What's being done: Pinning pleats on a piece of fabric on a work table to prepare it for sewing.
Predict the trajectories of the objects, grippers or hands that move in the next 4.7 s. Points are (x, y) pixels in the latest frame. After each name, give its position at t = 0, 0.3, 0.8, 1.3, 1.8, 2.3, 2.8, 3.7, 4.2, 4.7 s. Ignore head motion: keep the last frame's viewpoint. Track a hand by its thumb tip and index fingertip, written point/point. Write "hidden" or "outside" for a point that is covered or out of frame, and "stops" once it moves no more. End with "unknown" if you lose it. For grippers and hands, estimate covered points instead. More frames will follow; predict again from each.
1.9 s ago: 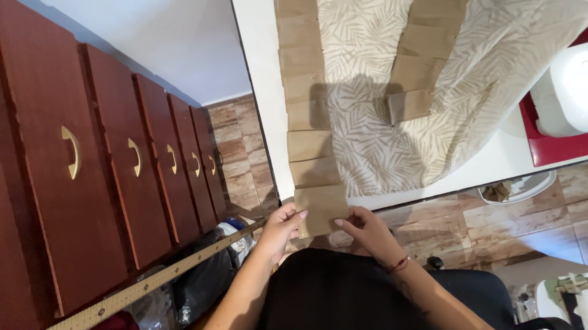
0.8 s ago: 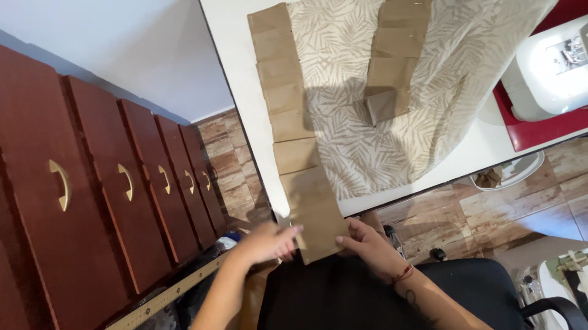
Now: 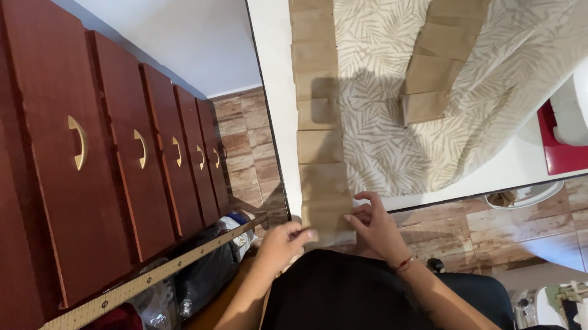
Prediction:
left hand: (314, 235)/(309, 245) (311, 177)/(305, 161) (317, 154)/(315, 142) (312, 131)/(307, 129) (329, 141)/(335, 133) (328, 152)/(338, 132) (334, 152)/(339, 135) (341, 157)/(340, 137) stops
right hand: (347, 218)/(356, 202) (352, 194)/(354, 180) (342, 153)/(344, 138) (336, 132)/(342, 132) (336, 132)/(344, 132) (405, 130)/(408, 121) (404, 134)/(406, 129) (360, 127)/(362, 119) (347, 131)/(349, 127) (343, 133)/(342, 129)

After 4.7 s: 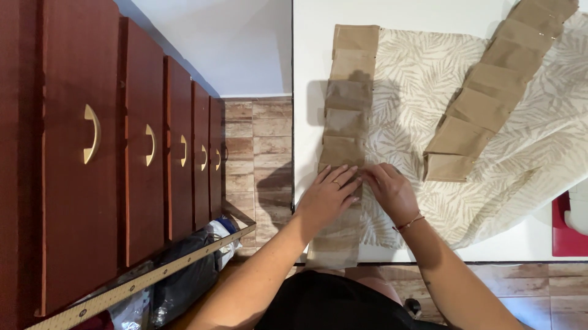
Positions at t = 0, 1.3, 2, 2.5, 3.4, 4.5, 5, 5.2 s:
left hand: (356, 198)/(360, 181) (352, 190)/(355, 178) (354, 195)/(357, 173) (353, 194)/(357, 172) (327, 207)/(324, 199) (326, 193)/(322, 179) (353, 211)/(356, 202) (351, 213)/(354, 204)
right hand: (364, 176)/(364, 173) (363, 177)/(367, 175) (366, 187)/(366, 175) (367, 190)/(364, 175) (356, 211)/(361, 206) (356, 197)/(363, 193) (356, 197)/(362, 193) (367, 192)/(371, 188)

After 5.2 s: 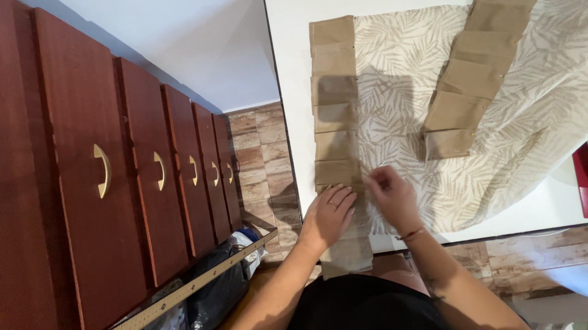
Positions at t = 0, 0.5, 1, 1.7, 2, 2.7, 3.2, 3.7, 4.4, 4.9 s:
left hand: (354, 206)/(354, 196) (345, 199)/(350, 189) (348, 192)/(349, 183) (345, 193)/(342, 185) (327, 193)/(322, 191) (323, 190)/(323, 182) (347, 203)/(358, 190) (341, 203)/(358, 189) (348, 201)/(362, 189) (361, 214)/(362, 189)
right hand: (367, 182)/(371, 178) (358, 215)/(363, 210) (355, 230)/(362, 230) (359, 195)/(363, 188) (358, 190)/(364, 188) (358, 190)/(366, 191) (362, 207)/(374, 203) (356, 248)/(367, 241) (345, 268)/(337, 263) (380, 217)/(384, 217)

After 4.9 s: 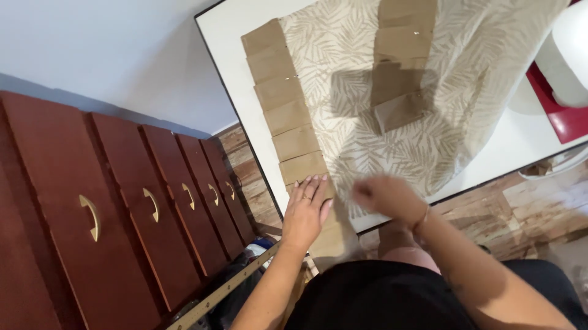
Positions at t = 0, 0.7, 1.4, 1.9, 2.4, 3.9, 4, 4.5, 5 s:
right hand: (350, 199)/(357, 198) (345, 153)/(345, 147) (330, 170)/(333, 167) (338, 174)/(336, 172) (336, 176)/(334, 174) (331, 179)/(333, 176) (331, 179)/(332, 176) (335, 180)/(332, 173) (338, 185)/(332, 176)

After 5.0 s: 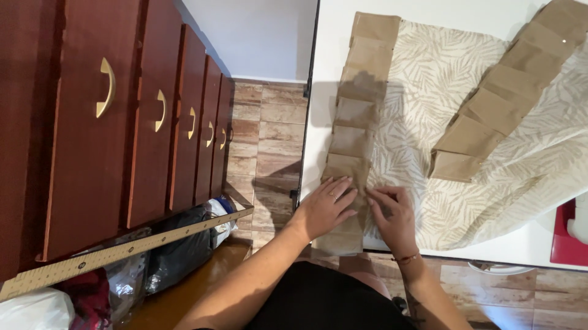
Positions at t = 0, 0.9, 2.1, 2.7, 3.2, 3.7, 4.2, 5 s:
left hand: (356, 212)/(359, 188) (347, 224)/(357, 197) (326, 235)/(329, 212) (326, 205)/(327, 201) (325, 200)/(323, 198) (325, 200)/(323, 196) (325, 205)/(323, 192) (348, 205)/(342, 201)
right hand: (368, 199)/(367, 187) (381, 224)/(383, 212) (349, 236)/(350, 220) (363, 213)/(363, 210) (360, 209)/(363, 209) stops

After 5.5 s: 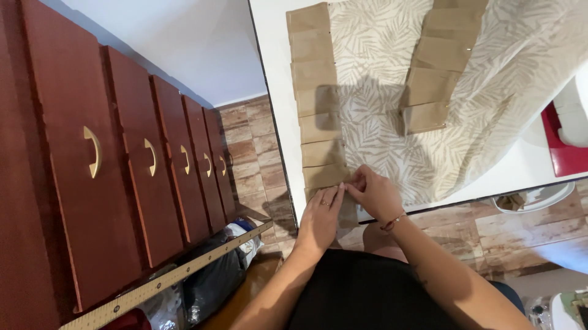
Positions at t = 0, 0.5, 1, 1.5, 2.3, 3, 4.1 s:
left hand: (333, 207)/(342, 186) (337, 208)/(343, 188) (348, 212)/(350, 189) (337, 211)/(345, 190) (343, 209)/(345, 194) (340, 192)/(334, 187) (335, 191)/(336, 190)
right hand: (345, 189)/(356, 184) (377, 223)/(381, 219) (475, 193)/(474, 194) (515, 282)/(498, 279) (359, 245)/(355, 238) (347, 226)/(342, 237) (329, 241)/(332, 240)

